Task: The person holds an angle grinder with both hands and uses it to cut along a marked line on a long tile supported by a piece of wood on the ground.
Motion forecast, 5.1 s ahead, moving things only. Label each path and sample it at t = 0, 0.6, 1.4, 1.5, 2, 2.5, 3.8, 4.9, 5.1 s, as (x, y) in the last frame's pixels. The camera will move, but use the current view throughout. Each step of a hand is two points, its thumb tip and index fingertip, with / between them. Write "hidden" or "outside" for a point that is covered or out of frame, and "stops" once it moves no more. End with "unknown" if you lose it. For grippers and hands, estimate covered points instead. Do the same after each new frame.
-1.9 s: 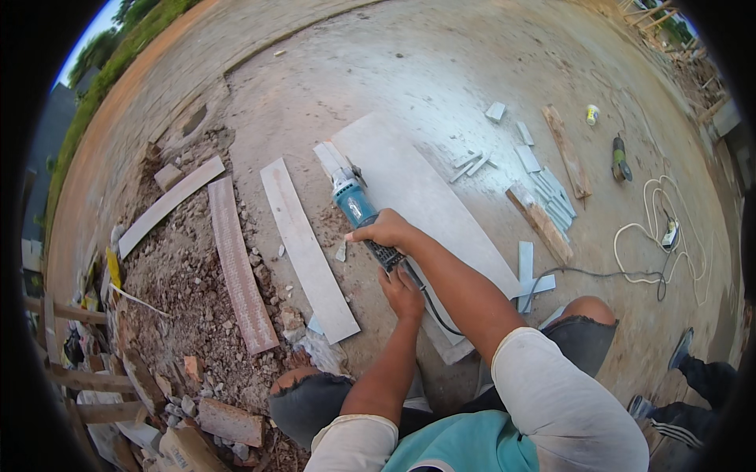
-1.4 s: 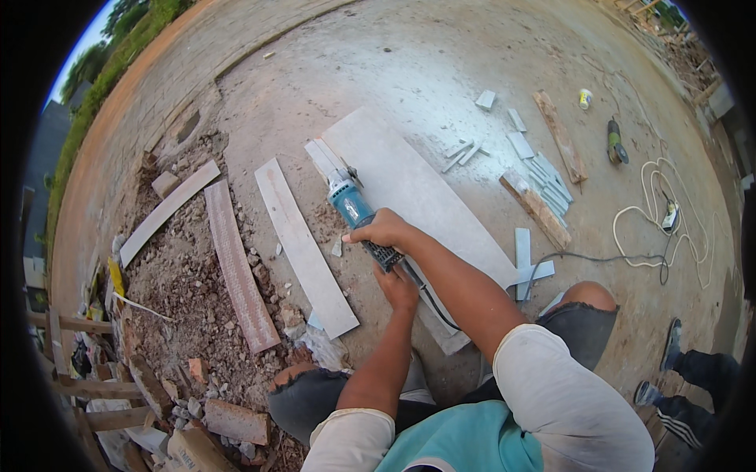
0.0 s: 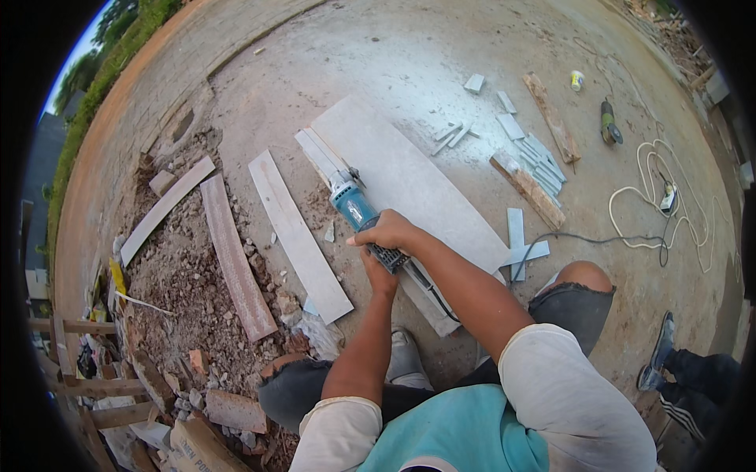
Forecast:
teal angle grinder: (357, 210) (364, 217) (373, 225) (370, 228) (376, 232) (380, 238) (390, 247) (460, 177) (491, 164)
left hand: (393, 253)/(371, 237) (387, 248)/(380, 237) (382, 249)/(377, 240) (379, 250)/(373, 240) (381, 246)/(375, 236) (387, 250)/(377, 236) (383, 246)/(377, 234) (465, 295)/(458, 279) (469, 298)/(465, 286)
right hand: (353, 244)/(376, 237) (361, 251)/(385, 244) (370, 261)/(388, 255) (368, 264)/(387, 256) (375, 269)/(396, 259) (380, 273)/(398, 264) (389, 287)/(410, 272) (454, 219)/(469, 210) (480, 201)/(492, 196)

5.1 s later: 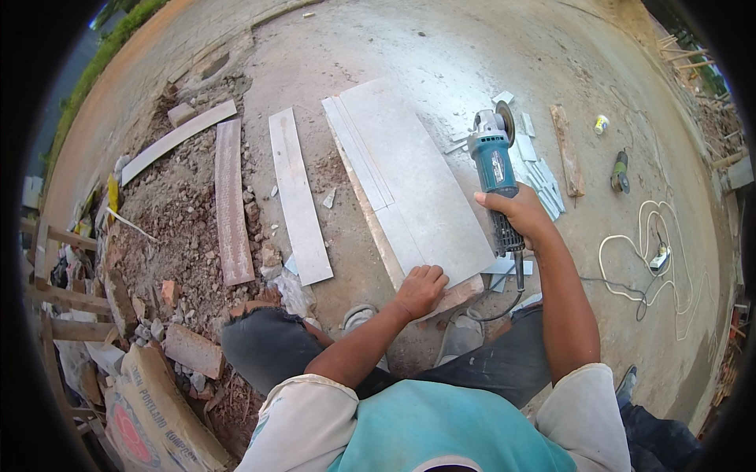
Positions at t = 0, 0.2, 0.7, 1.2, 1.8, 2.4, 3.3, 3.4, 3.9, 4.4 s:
teal angle grinder: (496, 169) (497, 167) (493, 167) (460, 152) (443, 143) (409, 202) (380, 215) stops
large light gray tile with marked lines: (409, 179) (405, 179) (404, 168) (396, 171) (410, 173) (402, 166) stops
left hand: (445, 295)/(444, 281) (444, 293)/(444, 279) (437, 275)/(436, 260) (388, 234)/(363, 227) (402, 238)/(382, 236) (404, 239)/(383, 236) (382, 233)/(370, 227) stops
right hand: (477, 199)/(490, 199) (482, 197)/(493, 198) (479, 197)/(490, 197) (447, 182)/(456, 181) (430, 169)/(446, 171) (388, 231)/(412, 224) (371, 246)/(397, 234) stops

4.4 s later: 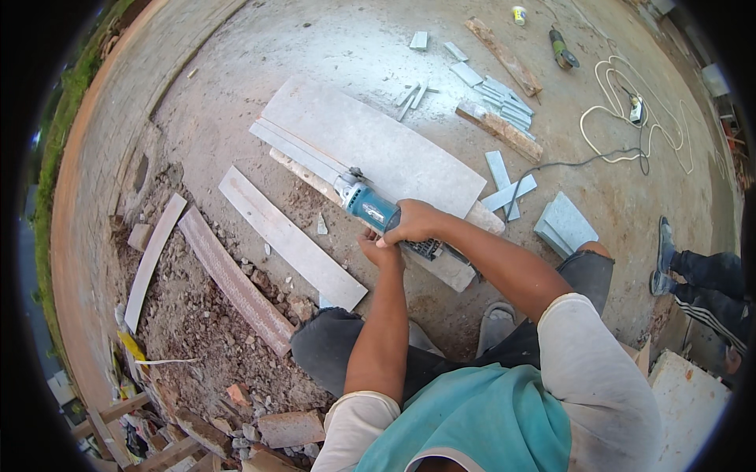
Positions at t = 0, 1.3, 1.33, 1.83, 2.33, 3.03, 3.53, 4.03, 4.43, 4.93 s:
teal angle grinder: (377, 212) (382, 217) (382, 217) (388, 221) (392, 224) (400, 230) (408, 234) (410, 237) (413, 239) (418, 242)
right hand: (384, 247)/(402, 221) (391, 254)/(410, 229) (391, 254)/(410, 229) (396, 260)/(417, 232) (402, 263)/(421, 236) (410, 269)/(426, 245) (417, 273)/(433, 248) (421, 275)/(437, 249) (424, 278)/(440, 250) (429, 281)/(445, 255)

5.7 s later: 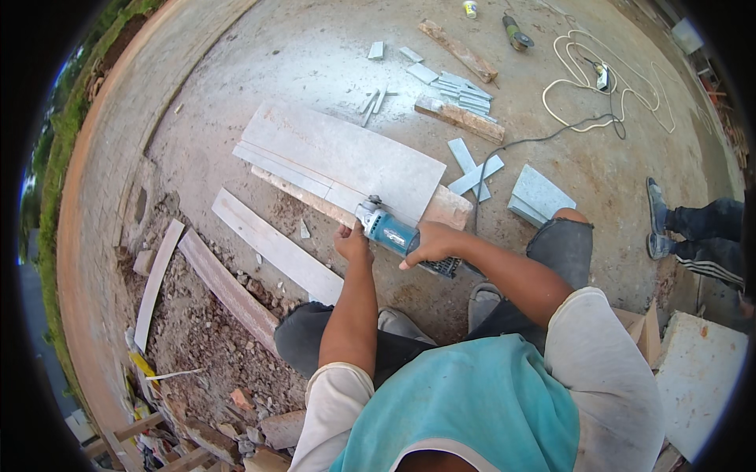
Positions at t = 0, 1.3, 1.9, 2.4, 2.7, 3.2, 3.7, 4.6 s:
teal angle grinder: (395, 235) (405, 239) (409, 241) (413, 243) (416, 245) (420, 246) (424, 249) (433, 251)
right hand: (408, 269)/(422, 244) (419, 274)/(433, 256) (422, 276)/(439, 256) (427, 278)/(443, 258) (428, 278)/(444, 258) (432, 281)/(444, 259) (438, 282)/(447, 261) (445, 283)/(453, 263)

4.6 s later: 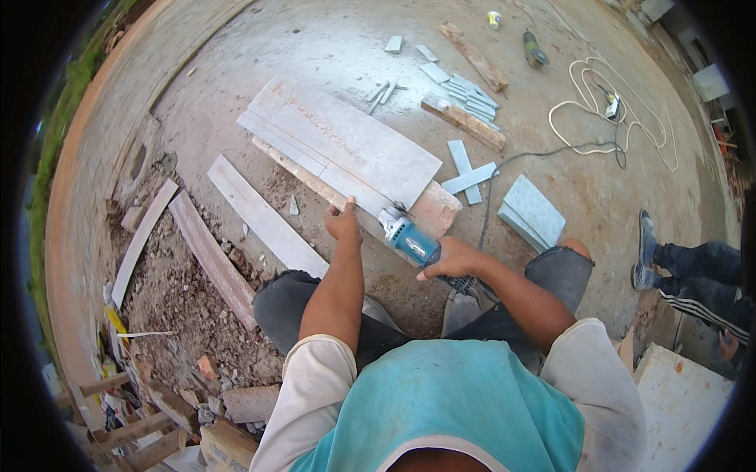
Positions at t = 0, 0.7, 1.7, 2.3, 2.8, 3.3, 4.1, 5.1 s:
teal angle grinder: (416, 244) (425, 247) (392, 158) (274, 120) (247, 126) stops
left hand: (351, 198)/(334, 207) (357, 196)/(340, 205) (360, 195)/(347, 211) (365, 202)/(349, 214) (367, 208)/(350, 220) stops
right hand: (424, 277)/(435, 259) (432, 281)/(440, 264) (393, 186)/(403, 178) (275, 141)/(289, 136) (245, 147)/(260, 139) stops

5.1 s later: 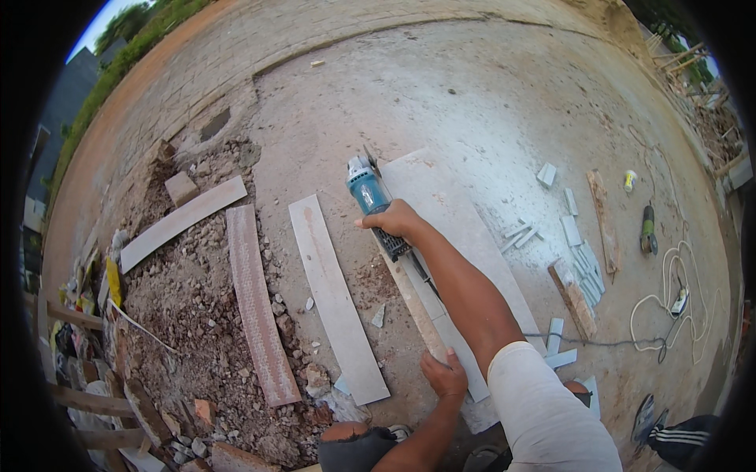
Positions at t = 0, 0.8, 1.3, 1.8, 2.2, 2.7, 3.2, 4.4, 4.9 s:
right hand: (360, 226)/(380, 222) (359, 224)/(383, 221) (360, 224)/(381, 220) (360, 222)/(382, 217) (361, 226)/(383, 222) (364, 232)/(384, 229) (363, 231)/(384, 227) (367, 240)/(388, 236) (367, 239)/(387, 233)

